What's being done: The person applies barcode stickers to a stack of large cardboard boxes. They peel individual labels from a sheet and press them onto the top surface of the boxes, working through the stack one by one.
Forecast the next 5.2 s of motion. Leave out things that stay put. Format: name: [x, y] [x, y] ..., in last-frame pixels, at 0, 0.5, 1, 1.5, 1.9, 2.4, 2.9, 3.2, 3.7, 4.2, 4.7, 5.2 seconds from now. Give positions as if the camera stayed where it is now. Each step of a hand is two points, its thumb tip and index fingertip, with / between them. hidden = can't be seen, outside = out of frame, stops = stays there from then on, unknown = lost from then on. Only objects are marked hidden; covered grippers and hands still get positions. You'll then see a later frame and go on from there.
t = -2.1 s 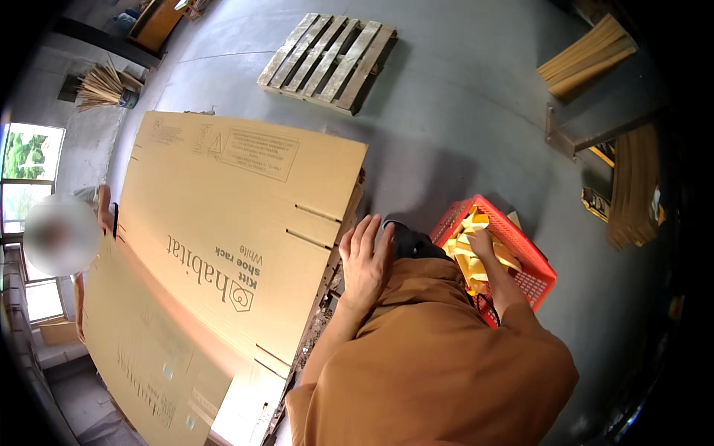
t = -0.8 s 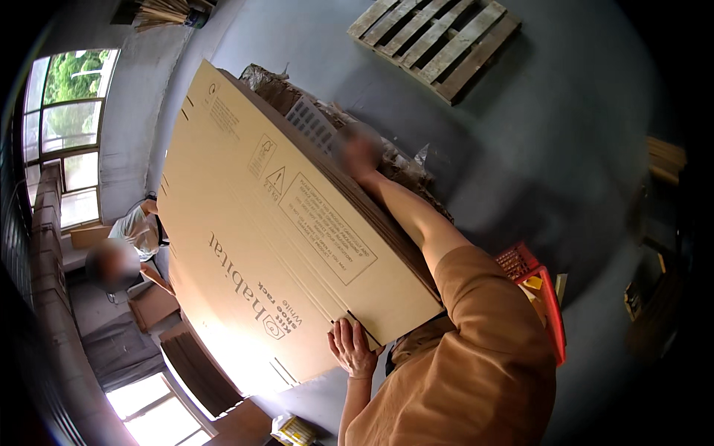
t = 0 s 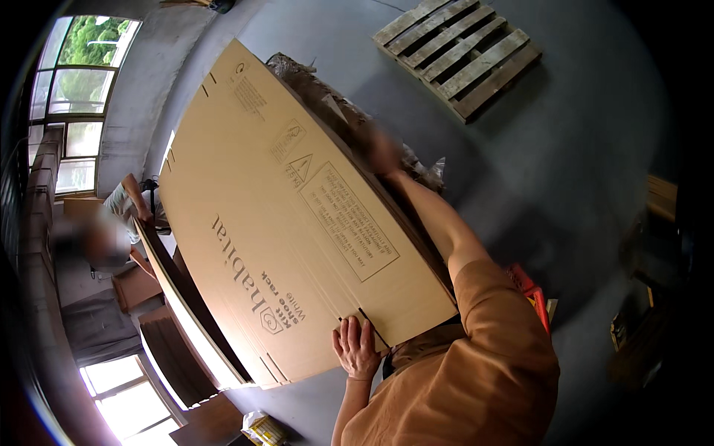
barcode sticker sheet with yellow backing: [341, 117] [385, 126] [202, 417] [296, 398] [292, 390] [285, 389] [282, 387] [267, 434] outside outside [314, 445] [337, 417]
flattened Habitat cardboard box: [284, 229] [278, 242] [257, 298] stops
left hand: [387, 334]/[366, 319] [394, 339]/[365, 314] [243, 349]/[237, 342] [331, 348]/[328, 347] [332, 348]/[328, 347] [328, 346]/[324, 347] [313, 347]/[311, 348] [329, 361]/[338, 359] [359, 369]/[378, 359] [315, 344]/[335, 349] [315, 334]/[334, 336] [347, 321]/[352, 316]
right hand: [369, 140]/[370, 133] [475, 117]/[470, 107] [354, 321]/[356, 302] [349, 334]/[347, 331] [357, 332]/[360, 325] [361, 322]/[368, 313] [376, 297]/[378, 289] [340, 367]/[336, 364] [390, 382]/[392, 372] [340, 348]/[329, 341] [342, 346]/[332, 344] [313, 276]/[316, 273]

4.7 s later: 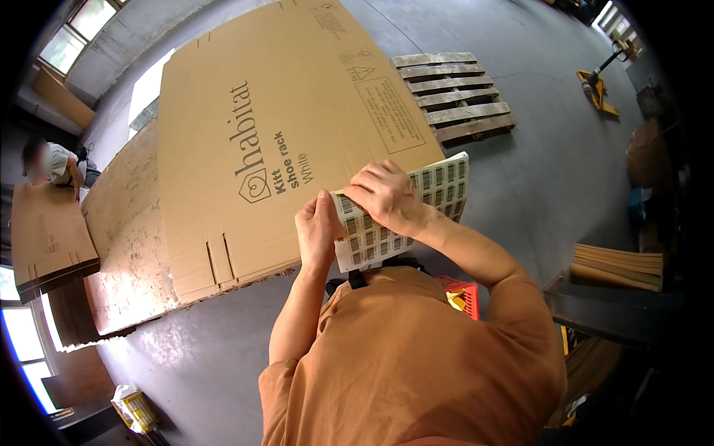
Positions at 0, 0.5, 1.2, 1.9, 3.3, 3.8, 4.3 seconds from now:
barcode sticker sheet with yellow backing: [402, 223] [402, 228] [401, 224] [386, 262] [238, 226] [213, 228] [167, 302]
flattened Habitat cardboard box: [279, 134] [279, 134] [279, 134] [279, 134] [258, 143] [270, 138] [175, 202]
white barcode sticker: hidden [357, 128] [350, 133] [167, 228] stops
white barcode sticker: hidden [380, 131] [369, 137] [331, 213] [319, 219] stops
left hand: [322, 191]/[337, 204] [353, 195]/[352, 198] [368, 166]/[362, 163] [360, 261]/[354, 260] [186, 263]/[189, 261] [147, 258]/[154, 259] [128, 343]/[134, 339]
right hand: [361, 198]/[353, 191] [361, 124]/[361, 126] [352, 134]/[353, 128] [347, 201]/[349, 177] [440, 164]/[446, 147] [453, 148]/[460, 138] [316, 200]/[318, 163]

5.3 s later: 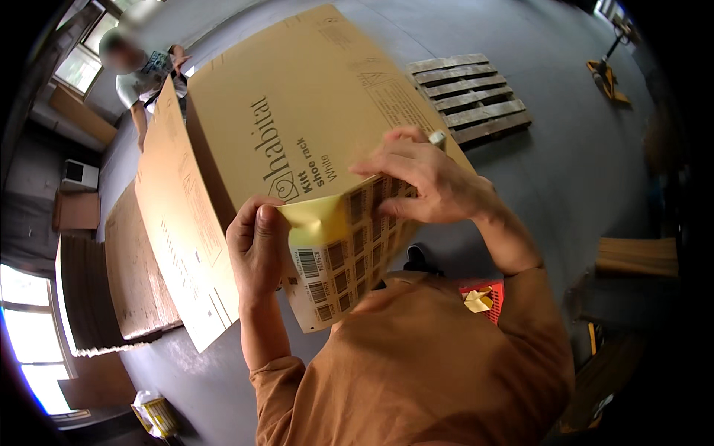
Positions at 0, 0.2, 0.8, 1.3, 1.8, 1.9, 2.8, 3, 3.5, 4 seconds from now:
barcode sticker sheet with yellow backing: [346, 248] [398, 226] [403, 218] [405, 223] [406, 217] [405, 214] [430, 205] [427, 212] [424, 247] [418, 245]
white barcode sticker: hidden hidden hidden hidden hidden hidden [384, 138] [375, 119] [352, 202] [350, 208]
left hand: [266, 205]/[283, 213] [302, 191]/[299, 190] [350, 198]/[350, 199] [355, 194]/[355, 201] [356, 191]/[355, 199] [356, 192]/[353, 199] [392, 167]/[372, 155] [390, 176]/[375, 161] [382, 238]/[376, 237] [384, 226]/[363, 206]
right hand: [379, 209]/[359, 169] [392, 193]/[381, 177] [376, 186]/[371, 184] [385, 190]/[385, 190] [386, 191]/[381, 188] [384, 187]/[380, 184] [370, 136]/[371, 133] [375, 113]/[374, 101] [375, 189]/[372, 188] [369, 194]/[368, 187]

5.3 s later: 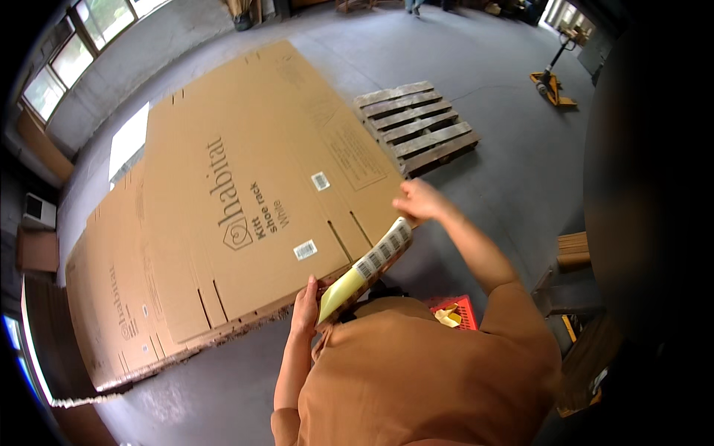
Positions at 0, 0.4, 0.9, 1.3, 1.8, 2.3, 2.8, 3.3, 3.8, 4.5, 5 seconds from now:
barcode sticker sheet with yellow backing: [366, 269] [365, 266] [366, 267] [366, 270] [344, 265] [276, 364] [294, 336] [371, 271] [382, 253] [394, 235] [395, 232]
flattened Habitat cardboard box: [257, 190] [253, 189] [254, 182] [264, 176] [219, 211] [134, 275] [147, 274] stops
white barcode sticker: hidden hidden hidden hidden hidden hidden hidden hidden [389, 211] [370, 171] [371, 169]
left hand: [312, 278]/[331, 283] [311, 273]/[330, 282] [311, 276]/[328, 281] [303, 284]/[328, 287] [272, 287]/[276, 283] [252, 418]/[257, 407] [271, 344]/[272, 342] [336, 245]/[333, 242] [364, 215]/[359, 220] [379, 199]/[373, 186] [384, 197]/[371, 180]
right hand: [395, 197]/[402, 185] [381, 204]/[390, 188] [383, 198]/[396, 178] [401, 176]/[394, 177] [377, 207]/[363, 210] [197, 264]/[203, 257] [231, 283]/[225, 285] [379, 246]/[369, 237] [393, 211]/[391, 211] [367, 168]/[364, 168] [368, 162]/[364, 152]

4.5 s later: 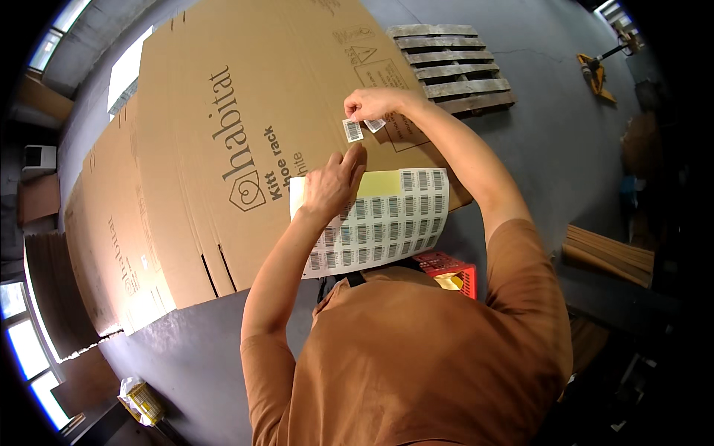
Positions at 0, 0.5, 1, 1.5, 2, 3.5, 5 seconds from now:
barcode sticker sheet with yellow backing: [374, 221] [377, 216] [360, 272] [353, 270] [298, 276] [187, 332] [282, 269]
flattened Habitat cardboard box: [262, 128] [262, 128] [262, 128] [262, 128] [272, 125] [260, 148] [151, 226]
white barcode sticker: [353, 130] [350, 131] [172, 227] stops
white barcode sticker: [375, 124] [375, 126] [349, 196] [351, 194] [170, 273] stops
left hand: [361, 170]/[356, 150] [369, 167]/[356, 139] [351, 249]/[346, 249] [347, 240]/[335, 216] [282, 258]/[269, 235] [116, 305]/[116, 299] [216, 261]/[228, 264]
right hand: [353, 122]/[351, 120] [357, 114]/[353, 99] [353, 196]/[354, 183] [345, 202]/[350, 190] [434, 168]/[452, 155] [448, 167]/[442, 158] [194, 225]/[192, 221]

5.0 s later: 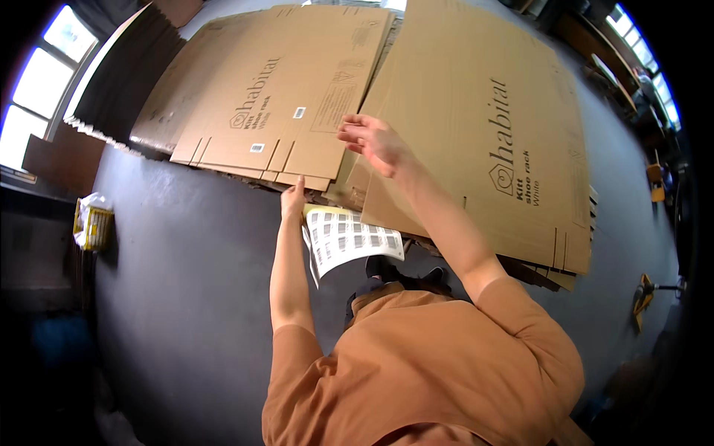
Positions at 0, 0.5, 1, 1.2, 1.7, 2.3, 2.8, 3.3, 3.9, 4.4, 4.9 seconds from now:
barcode sticker sheet with yellow backing: [348, 237] [332, 260] [428, 231] [462, 206] [507, 237] [510, 236] [501, 231] [481, 258] [475, 252] [474, 254] [463, 266]
white barcode sticker: hidden hidden hidden hidden [544, 221] [550, 183] [546, 184] [559, 185] stops
white barcode sticker: hidden hidden hidden hidden hidden [559, 192] [551, 194] [566, 201] [530, 231] [528, 232] [524, 233]
left hand: [301, 177]/[306, 190] [313, 172]/[309, 184] [407, 114]/[406, 118] [482, 171]/[475, 171] [524, 201]/[510, 201] [545, 212]/[544, 195] [542, 214]/[541, 189] [511, 242]/[515, 224] [513, 257]/[522, 237] [511, 255]/[518, 232] [490, 262]/[492, 242]
right hand: [348, 125]/[344, 121] [428, 192]/[419, 166] [464, 216]/[458, 199] [509, 209]/[506, 197] [546, 218]/[548, 219] [553, 177]/[551, 177] [546, 178]/[549, 177] [575, 204]/[575, 200] [533, 232]/[535, 226] [554, 228]/[565, 228] [574, 243]/[578, 253]

